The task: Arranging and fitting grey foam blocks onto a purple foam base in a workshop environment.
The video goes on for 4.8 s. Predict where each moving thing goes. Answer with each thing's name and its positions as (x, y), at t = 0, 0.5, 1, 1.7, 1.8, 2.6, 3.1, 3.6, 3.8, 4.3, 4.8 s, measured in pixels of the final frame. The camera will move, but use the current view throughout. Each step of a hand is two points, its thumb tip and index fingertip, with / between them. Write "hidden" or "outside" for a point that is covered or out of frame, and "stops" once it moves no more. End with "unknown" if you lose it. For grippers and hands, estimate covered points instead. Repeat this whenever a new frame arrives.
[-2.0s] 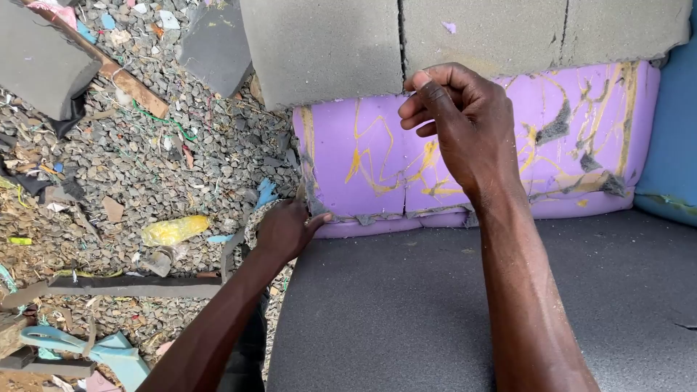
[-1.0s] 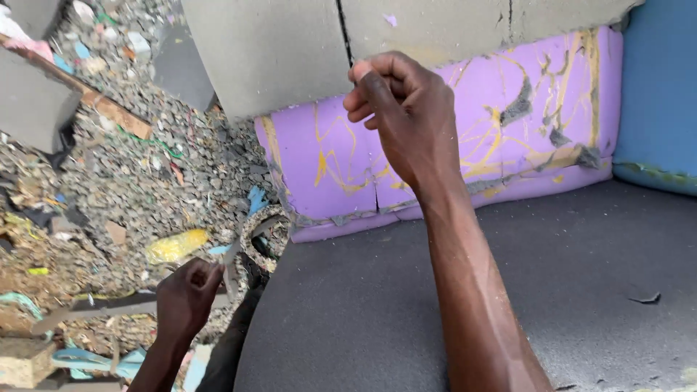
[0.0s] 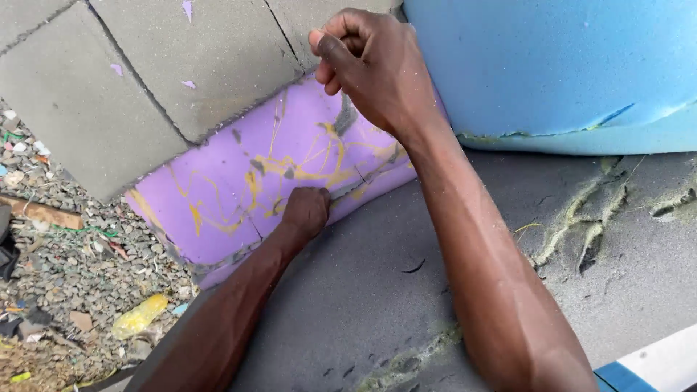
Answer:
bunch of grey foam scraps: (331, 196) (340, 195) (360, 184) (360, 178) (362, 183) (338, 102) (383, 126) (436, 129) (457, 133) (450, 130) (469, 147)
left hand: (321, 208)/(318, 216) (339, 198)/(325, 172) (349, 185)/(342, 193) (355, 197)/(350, 184) (359, 194)/(357, 185) (341, 101)/(331, 112) (381, 130)/(388, 123) (405, 137)/(397, 135) (427, 157)/(432, 121) (401, 133)/(425, 124) (423, 145)/(430, 150)
right hand: (313, 35)/(321, 63) (352, 24)/(342, 48) (341, 17)/(325, 57) (339, 31)/(323, 66) (341, 34)/(324, 67) (349, 51)/(327, 62) (344, 55)/(321, 69) (293, 49)/(300, 66) (297, 51)/(286, 63) (313, 74)/(322, 63) (330, 62)/(348, 43)

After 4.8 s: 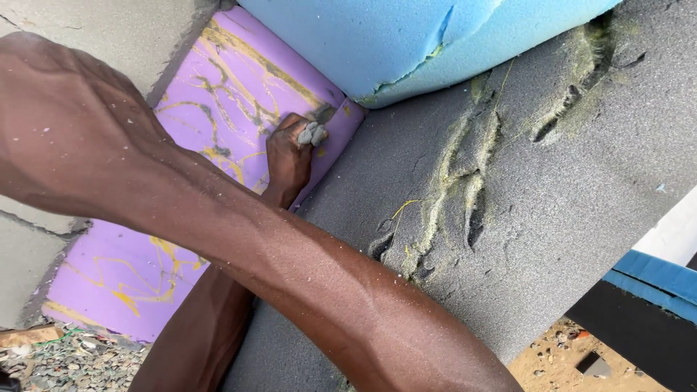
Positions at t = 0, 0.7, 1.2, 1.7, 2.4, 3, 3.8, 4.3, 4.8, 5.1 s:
grey foam block: (27, 261) (27, 261) (27, 261) (27, 261) (27, 261) (27, 261) (6, 239) (25, 245) (5, 262) (12, 274)
bunch of grey foam scraps: (311, 134) outside hidden hidden hidden hidden hidden hidden hidden hidden
left hand: (310, 131)/(323, 133) outside outside outside outside outside outside outside outside outside
right hand: (29, 128)/(22, 98) (69, 109)/(91, 119) outside outside outside outside outside outside outside outside

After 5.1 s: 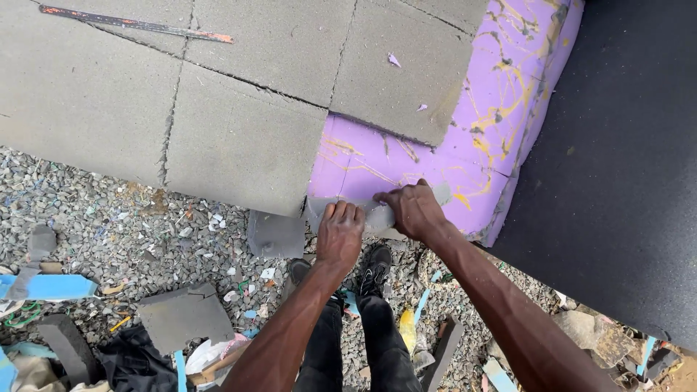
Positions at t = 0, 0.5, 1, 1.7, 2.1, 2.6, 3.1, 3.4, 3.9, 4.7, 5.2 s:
grey foam block: (376, 215) (367, 243) (360, 251) (357, 269) (359, 266) (359, 260) (385, 267) (399, 290) (420, 297) (232, 280) (216, 248)
left hand: (362, 222)/(359, 214) (365, 287)/(344, 250) (349, 218)/(345, 207) (350, 232)/(346, 223) (317, 231)/(310, 221) (321, 209)/(311, 225) (321, 235)/(320, 250) (336, 276)/(343, 297) (355, 293)/(362, 306) (267, 355)/(253, 365) (396, 141)/(389, 126)
right hand: (396, 217)/(382, 200) (391, 259)/(371, 238) (367, 210)/(367, 197) (355, 227)/(353, 234) (351, 219)/(349, 216) (333, 207)/(345, 214) (340, 216)/(346, 219) (343, 255)/(355, 257) (388, 239)/(388, 238) (436, 232)/(431, 234) (428, 148)/(425, 130)

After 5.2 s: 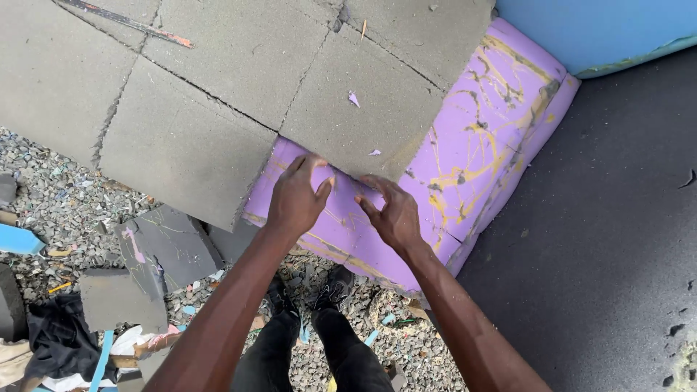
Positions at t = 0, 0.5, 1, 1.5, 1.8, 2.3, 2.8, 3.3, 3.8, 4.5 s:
grey foam block: (362, 107) (362, 107) (353, 109) (359, 125) (366, 121) (364, 128) (367, 131) (367, 146) (372, 143) (362, 160)
left hand: (329, 182)/(325, 166) (349, 92)/(348, 25) (352, 99)/(350, 35) (339, 98)/(344, 58) (348, 100)/(347, 83) (340, 117)/(344, 93) (331, 131)/(346, 84) (333, 163)/(343, 119) (338, 132)/(346, 107) (330, 147)/(338, 135)
right hand: (358, 198)/(361, 179) (351, 103)/(371, 37) (351, 105)/(371, 40) (357, 114)/(369, 79) (378, 104)/(374, 64) (373, 121)/(383, 104) (381, 147)/(378, 100) (377, 158)/(372, 118) (380, 135)/(386, 114) (367, 172)/(377, 135)

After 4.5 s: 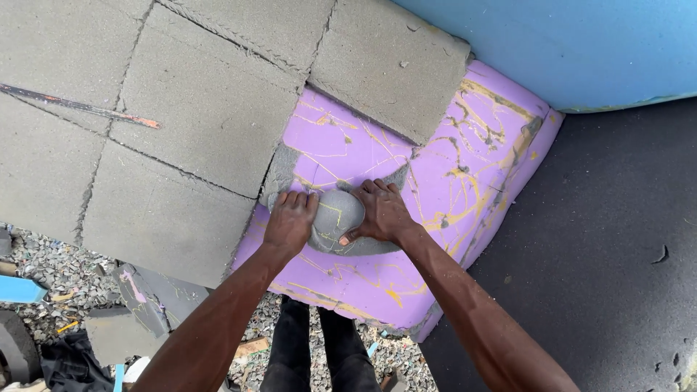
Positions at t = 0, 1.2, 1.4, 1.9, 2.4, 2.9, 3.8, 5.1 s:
grey foam block: (340, 221) (332, 335) (335, 337) (337, 339) (338, 337) (344, 329) outside hidden
torn grey foam wad: (397, 176) (395, 182) (392, 181) (305, 211) (277, 171) (277, 157) outside hidden
left hand: (307, 210)/(313, 199) (263, 345)/(300, 317) (275, 352)/(303, 325) (285, 354)/(304, 327) (279, 355)/(301, 327) (282, 357)/(308, 316) outside (237, 254)/(236, 233)
right hand: (343, 243)/(352, 199) (392, 185)/(411, 194) (388, 178)/(396, 191) (294, 213)/(309, 179) (284, 182)/(285, 158) (285, 160)/(285, 163) outside/(120, 348) (299, 261)/(305, 278)

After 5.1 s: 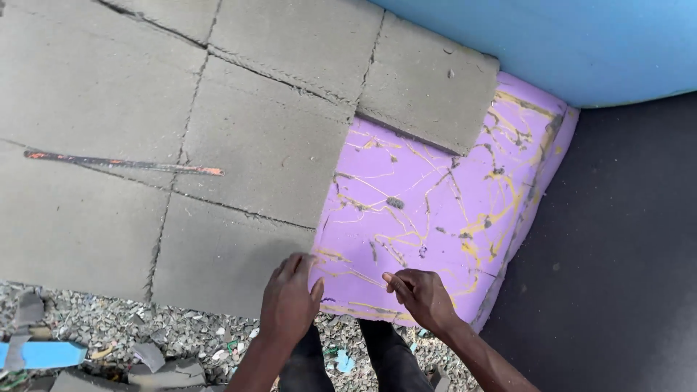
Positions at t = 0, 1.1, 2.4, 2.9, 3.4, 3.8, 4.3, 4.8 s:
grey foam block: (428, 85) (429, 86) (436, 97) (434, 90) (436, 94) (442, 87) (432, 89) (432, 78)
left hand: (320, 282)/(316, 263) (430, 69)/(416, 22) (414, 105)/(426, 77) (413, 95)/(424, 79) (424, 76)/(410, 66) (374, 114)/(428, 47) (373, 90)/(385, 67) (390, 66)/(391, 42)
right hand: (387, 280)/(390, 295) (431, 82)/(445, 31) (432, 133)/(438, 56) (425, 125)/(434, 66) (425, 94)/(440, 82) (432, 114)/(441, 45) (427, 95)/(429, 50) (433, 73)/(432, 41)

